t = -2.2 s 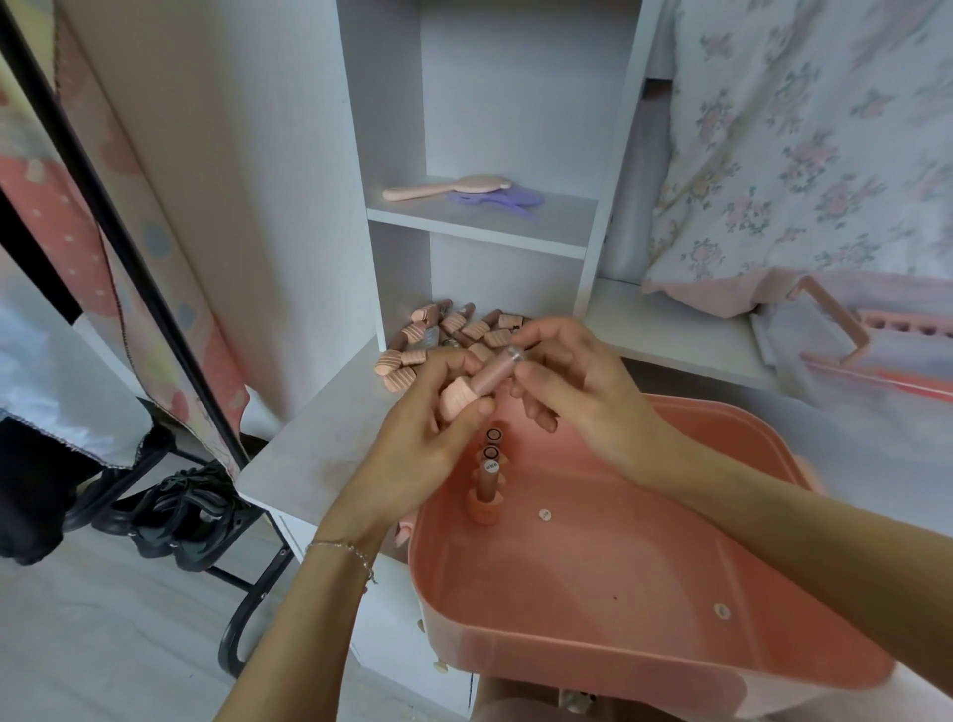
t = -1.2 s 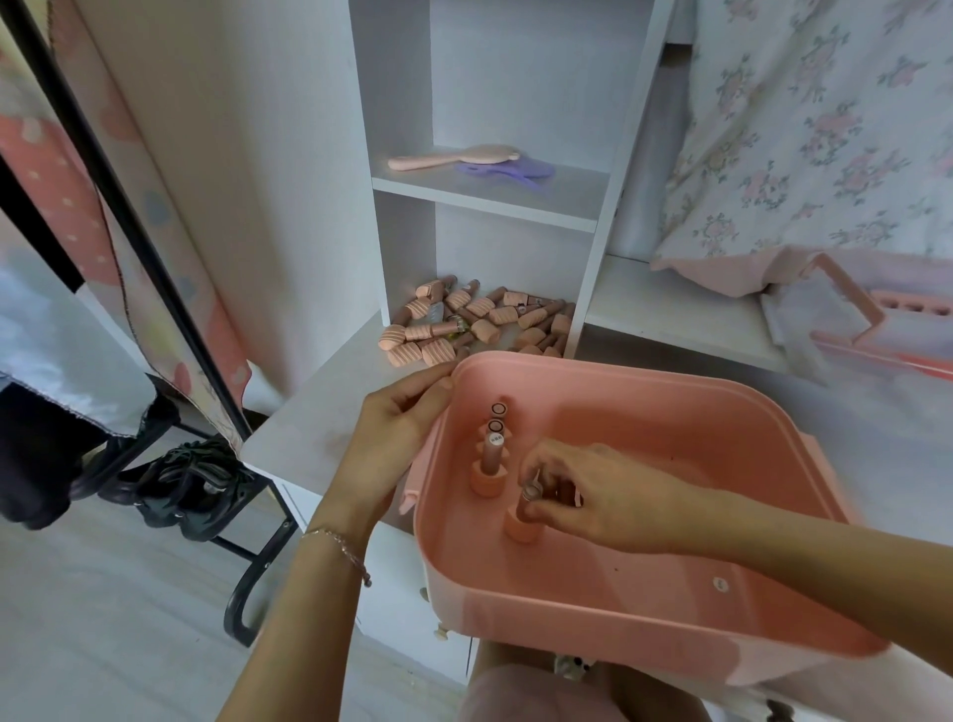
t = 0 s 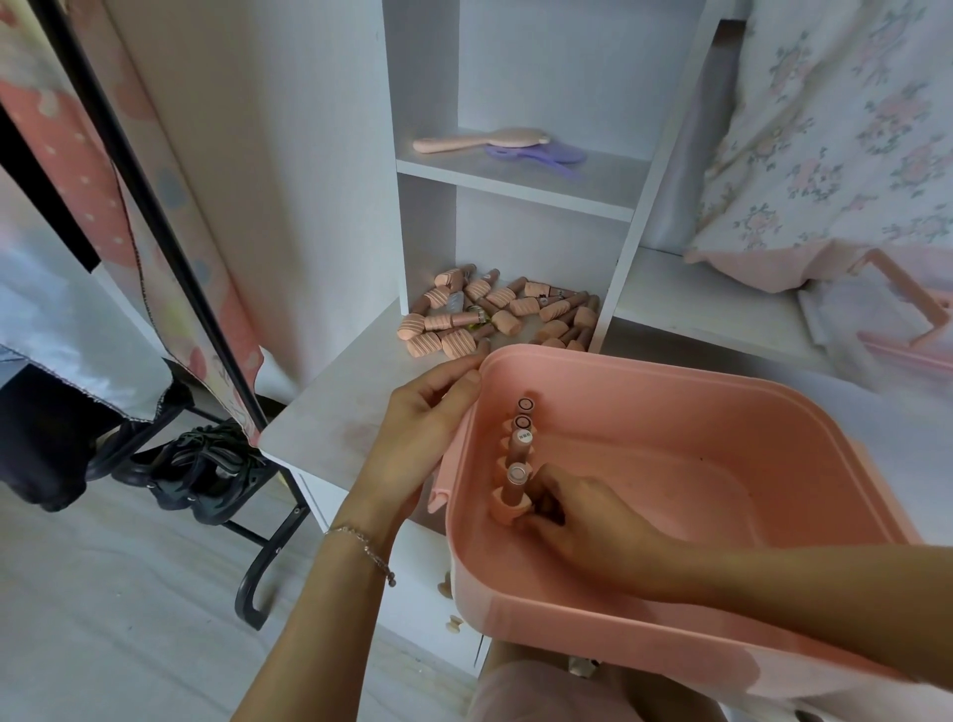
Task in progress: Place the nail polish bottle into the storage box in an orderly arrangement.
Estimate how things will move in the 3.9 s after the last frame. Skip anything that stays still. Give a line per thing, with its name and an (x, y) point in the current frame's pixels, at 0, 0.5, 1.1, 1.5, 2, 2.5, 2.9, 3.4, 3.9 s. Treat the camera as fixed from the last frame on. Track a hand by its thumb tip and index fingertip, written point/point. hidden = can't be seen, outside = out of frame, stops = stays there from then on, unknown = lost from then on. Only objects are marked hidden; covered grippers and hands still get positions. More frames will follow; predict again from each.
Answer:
pink nail polish bottle: hidden hidden hidden hidden hidden (493, 362) (499, 283) (590, 293) (566, 524)
pink nail polish bottle: hidden hidden hidden hidden (452, 398) (447, 391) (414, 341) (449, 312) (478, 362)
left hand: (477, 371)/(491, 351) (476, 369)/(490, 351) (477, 371)/(490, 352) (481, 372)/(499, 366) (431, 332)/(425, 319) (465, 389)/(459, 379) (421, 348)/(410, 338) (460, 311)/(468, 305) (492, 363)/(500, 346)
right hand: (522, 509)/(518, 494) (515, 501)/(526, 498) (528, 510)/(530, 493) (562, 429)/(552, 426) (497, 326)/(498, 329) (470, 357)/(476, 351) (485, 260)/(500, 267) (567, 305)/(572, 279) (554, 543)/(564, 539)

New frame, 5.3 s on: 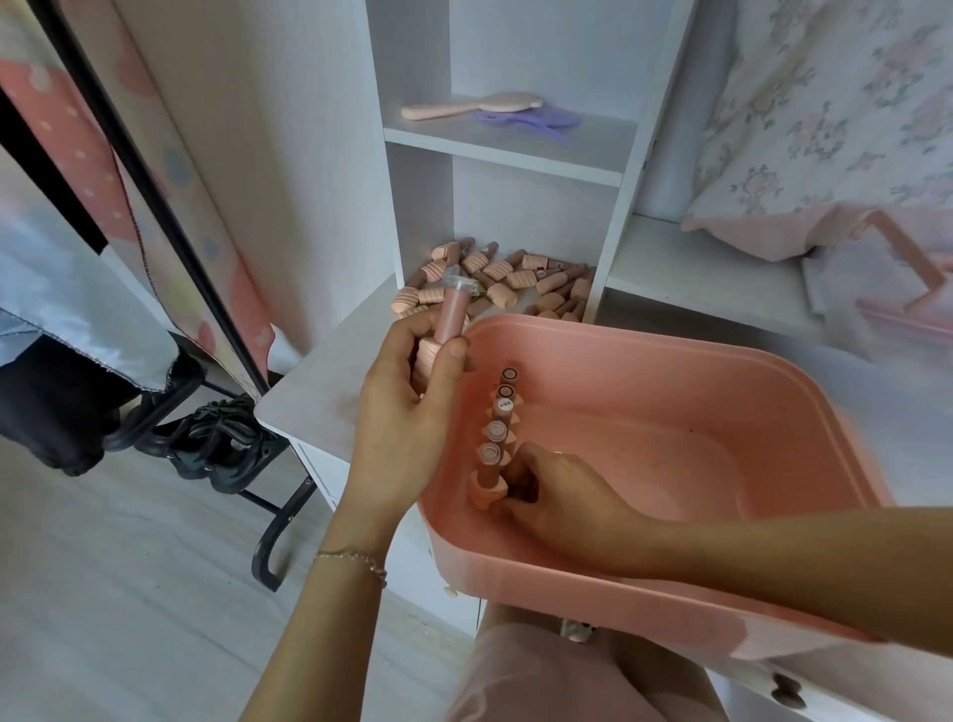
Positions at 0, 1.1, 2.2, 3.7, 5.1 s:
pink nail polish bottle: (445, 330) (468, 347) (556, 525) (490, 502) (488, 497)
left hand: (463, 337)/(465, 320) (486, 352)/(492, 320) (443, 389)/(457, 352) (434, 396)/(441, 358) (439, 392)/(454, 358)
right hand: (491, 494)/(511, 491) (534, 387)/(543, 386) (545, 514)/(539, 487) (490, 526)/(506, 513) (471, 516)/(511, 534)

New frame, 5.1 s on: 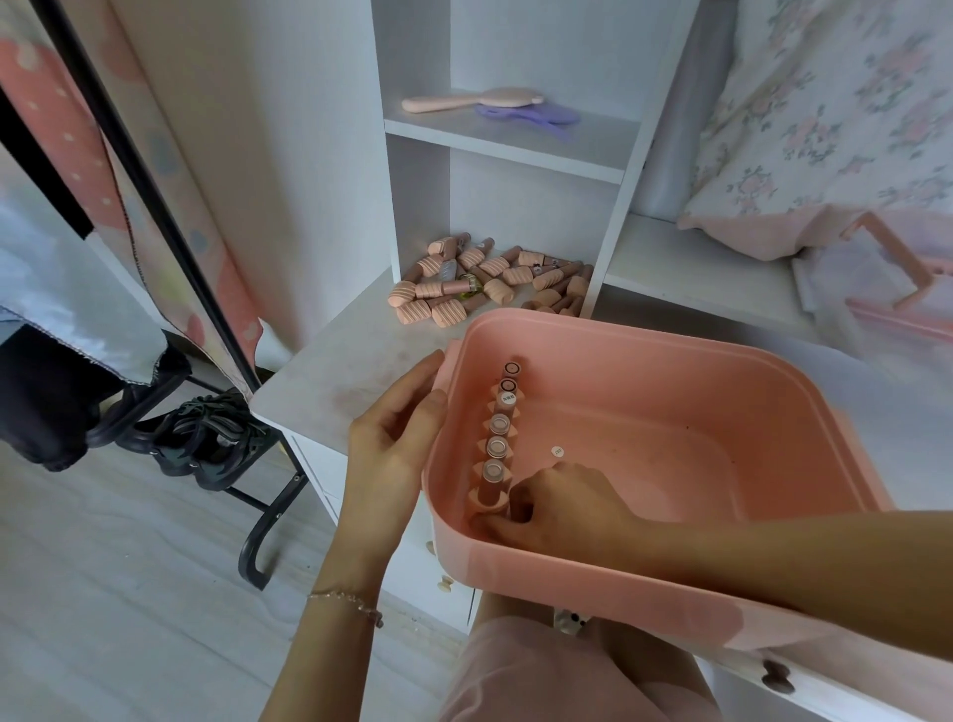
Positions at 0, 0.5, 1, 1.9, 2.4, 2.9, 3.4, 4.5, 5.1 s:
pink nail polish bottle: (490, 490) (488, 495) (488, 494) (561, 549) stops
pink nail polish bottle: hidden hidden hidden (438, 277) (439, 280) (464, 253) (588, 234) (626, 434) (620, 430)
pink nail polish bottle: hidden hidden hidden hidden (412, 313) (405, 305) (460, 272) (610, 294) (611, 295)
left hand: (445, 383)/(462, 349) (443, 385)/(461, 349) (444, 383)/(466, 352) (420, 312)/(434, 305) (418, 306)/(418, 287) (398, 306)/(420, 306) (477, 281)/(468, 255) (624, 324)/(623, 295) (638, 326)/(621, 292)
right hand: (473, 509)/(512, 526) (487, 512)/(504, 511) (487, 506)/(501, 511) (531, 274)/(516, 272) (453, 279)/(472, 284) (475, 237)/(473, 232) (604, 200)/(601, 164) (630, 420)/(607, 408) (624, 415)/(597, 393)

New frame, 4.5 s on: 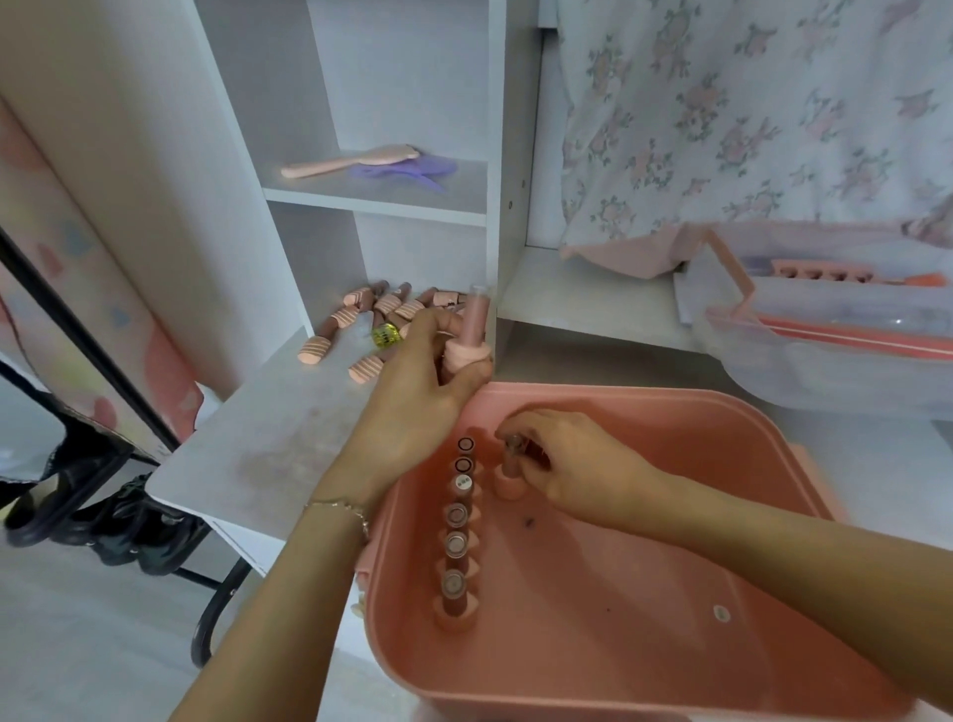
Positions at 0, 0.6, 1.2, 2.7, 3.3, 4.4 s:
pink nail polish bottle: (469, 335) (469, 336) (480, 354) (540, 504) (515, 494) (506, 489)
left hand: (488, 362)/(476, 336) (493, 364)/(478, 332) (498, 379)/(487, 346) (461, 374)/(480, 378) stops
right hand: (517, 453)/(499, 443) (514, 448)/(488, 429) (536, 350)/(541, 309) (537, 523)/(551, 507) (515, 514)/(528, 503) (511, 521)/(525, 491)

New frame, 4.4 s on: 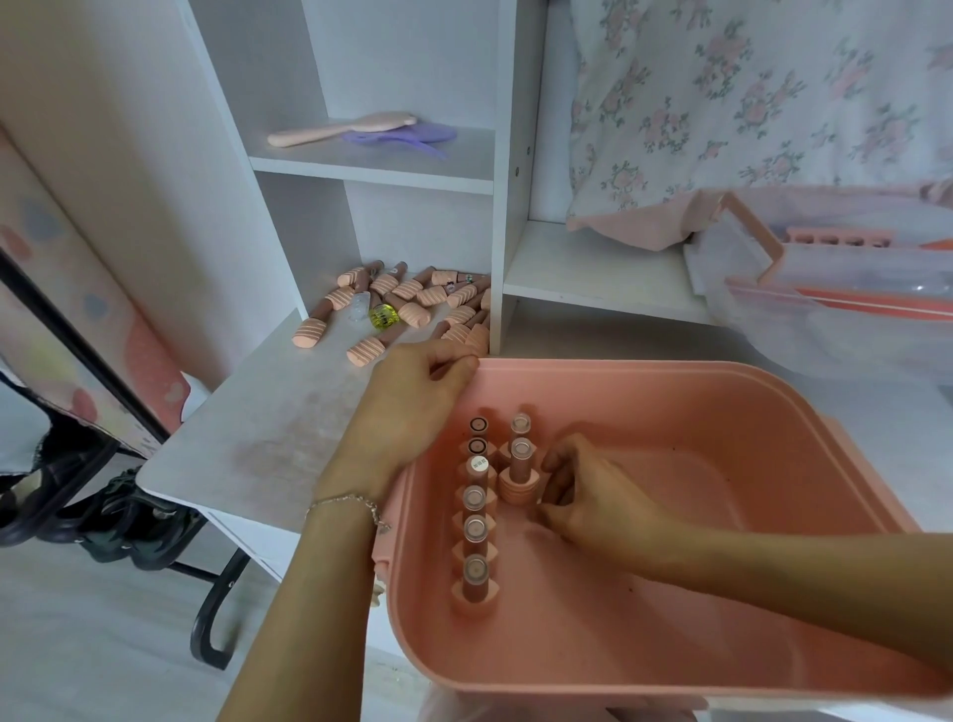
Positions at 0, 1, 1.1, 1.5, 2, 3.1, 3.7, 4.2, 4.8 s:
pink nail polish bottle: hidden hidden hidden hidden hidden hidden (453, 365) (450, 374) (426, 264)
pink nail polish bottle: (374, 345) (374, 345) (374, 345) (374, 345) (374, 345) (374, 345) (374, 345) (377, 344) (350, 286)
left hand: (472, 352)/(493, 360) (473, 352)/(494, 360) (472, 352)/(492, 362) (472, 350)/(491, 356) (470, 350)/(489, 348) (470, 350)/(488, 350) (341, 346)/(349, 337) (371, 339)/(361, 334) (358, 307)/(342, 281)
right hand: (526, 502)/(540, 471) (535, 453)/(531, 451) (546, 454)/(536, 448) (520, 491)/(532, 481) (521, 484)/(531, 474) (542, 420)/(528, 418) (438, 342)/(427, 333) (435, 378)/(426, 361) (416, 263)/(434, 264)

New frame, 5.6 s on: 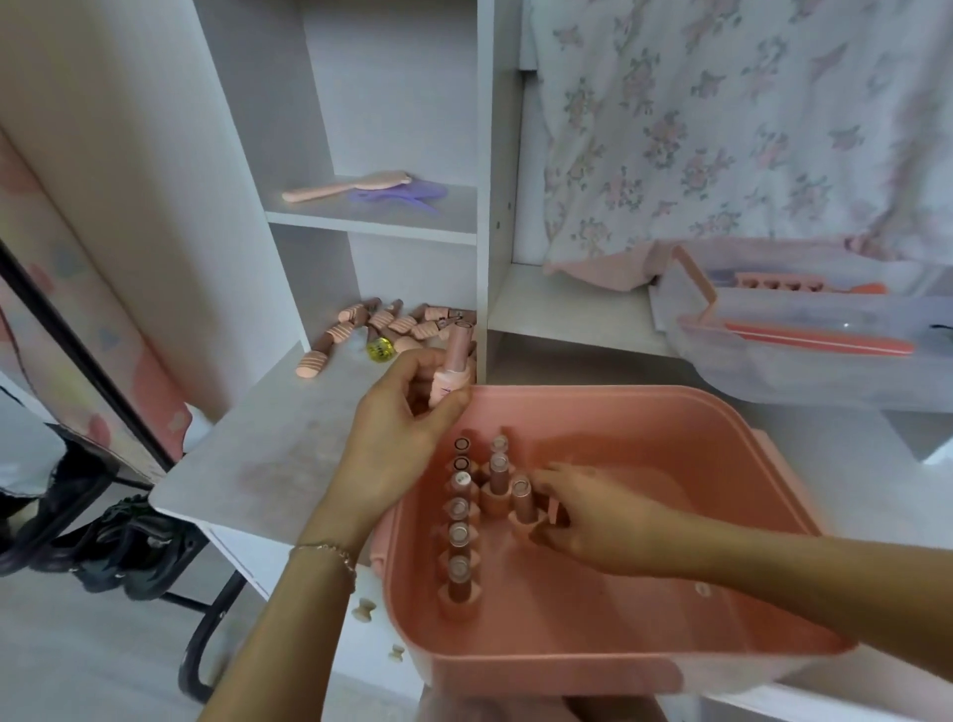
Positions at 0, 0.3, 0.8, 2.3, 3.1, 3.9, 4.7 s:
pink nail polish bottle: (524, 506) (524, 519) (502, 513) (497, 504) stops
pink nail polish bottle: (453, 369) (455, 372) (455, 374) (485, 400) (536, 531) (526, 548) (502, 541)
left hand: (466, 389)/(460, 359) (469, 389)/(461, 360) (469, 391)/(461, 363) (488, 424)/(506, 379) (419, 392)/(435, 367) (412, 399)/(443, 391) (411, 399)/(438, 387)
right hand: (525, 519)/(517, 511) (527, 526)/(523, 515) (506, 519)/(516, 511) (497, 383)/(495, 353) (525, 517)/(529, 500) (536, 550)/(522, 520) (509, 546)/(516, 539)

